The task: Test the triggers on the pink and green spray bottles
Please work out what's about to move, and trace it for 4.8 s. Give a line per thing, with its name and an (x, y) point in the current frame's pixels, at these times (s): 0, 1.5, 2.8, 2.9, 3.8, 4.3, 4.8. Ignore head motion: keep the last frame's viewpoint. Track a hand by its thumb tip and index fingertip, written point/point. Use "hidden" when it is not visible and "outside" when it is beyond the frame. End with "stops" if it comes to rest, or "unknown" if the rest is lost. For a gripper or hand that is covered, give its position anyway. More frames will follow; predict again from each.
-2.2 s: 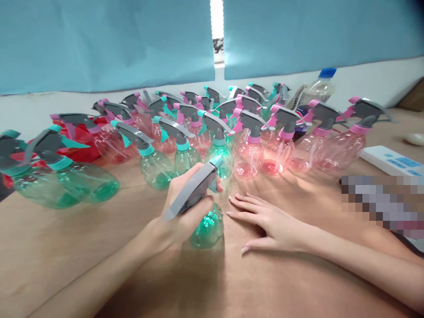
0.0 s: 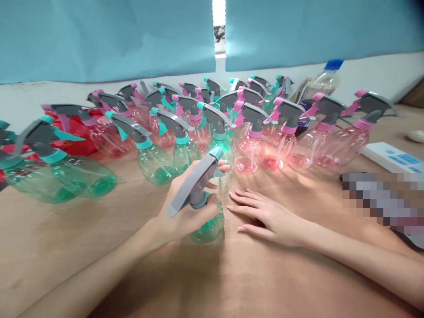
left hand: (222, 196)/(228, 165) (215, 191)/(230, 176) (218, 193)/(232, 162) (218, 194)/(231, 158) (216, 193)/(233, 172) (211, 194)/(224, 178) (215, 191)/(220, 184)

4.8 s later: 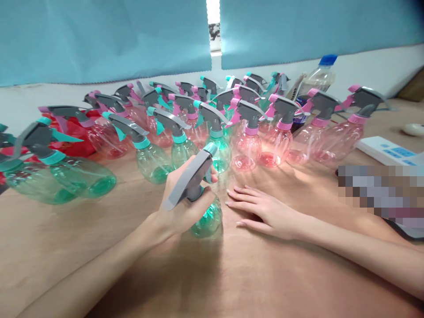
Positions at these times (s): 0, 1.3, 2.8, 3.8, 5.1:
left hand: (212, 187)/(216, 180) (214, 190)/(228, 164) (207, 190)/(216, 178) (213, 187)/(227, 162) (215, 186)/(227, 164)

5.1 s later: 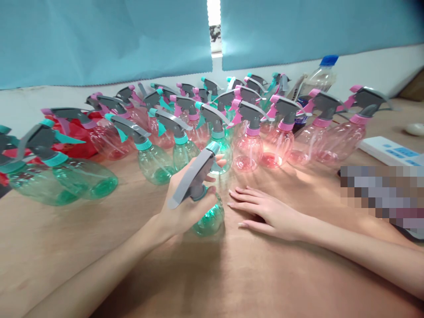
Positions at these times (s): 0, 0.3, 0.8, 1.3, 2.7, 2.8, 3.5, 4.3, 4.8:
green spray bottle with grey trigger head: (205, 206) (205, 206) (203, 207) (203, 209) (195, 212) (185, 217) (97, 209) (113, 177) (118, 171)
left hand: (217, 187)/(229, 165) (214, 187)/(229, 167) (210, 187)/(221, 174) (212, 188)/(219, 179) (206, 198)/(207, 170) (196, 203)/(195, 176) (84, 210)/(81, 193) (110, 171)/(103, 160) (114, 164)/(107, 155)

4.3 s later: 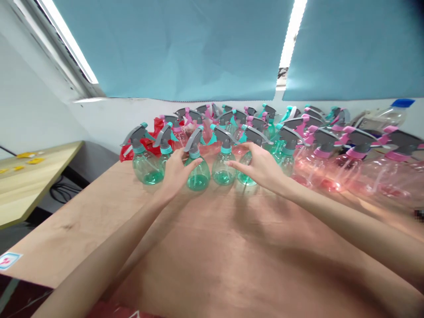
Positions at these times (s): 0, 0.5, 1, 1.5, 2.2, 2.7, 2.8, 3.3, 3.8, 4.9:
green spray bottle with grey trigger head: (224, 162) (224, 162) (225, 165) (253, 196) (282, 201) (284, 194) stops
left hand: (200, 160)/(195, 151) (201, 155)/(195, 148) (195, 172)/(185, 155) (269, 194)/(251, 158) (299, 177)/(300, 166) (299, 177)/(306, 168) (301, 176)/(306, 169) (303, 178)/(305, 175) (301, 178)/(310, 168) (301, 179)/(312, 163)
right hand: (227, 162)/(236, 148) (217, 166)/(230, 146) (218, 170)/(229, 154) (250, 210)/(256, 191) (290, 235)/(286, 196) (314, 251)/(289, 206) (313, 250)/(287, 206) unknown

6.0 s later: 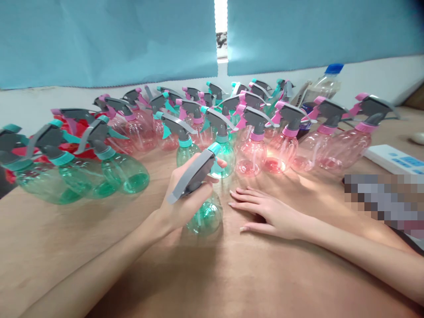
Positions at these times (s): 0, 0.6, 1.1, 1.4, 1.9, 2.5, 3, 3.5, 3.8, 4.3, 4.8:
left hand: (214, 186)/(224, 167) (214, 182)/(218, 178) (213, 183)/(224, 165) (216, 181)/(224, 162) (216, 181)/(224, 164) (218, 182)/(224, 164) (217, 181)/(224, 162) (213, 182)/(221, 171) (214, 181)/(219, 176) (214, 183)/(221, 172) unknown

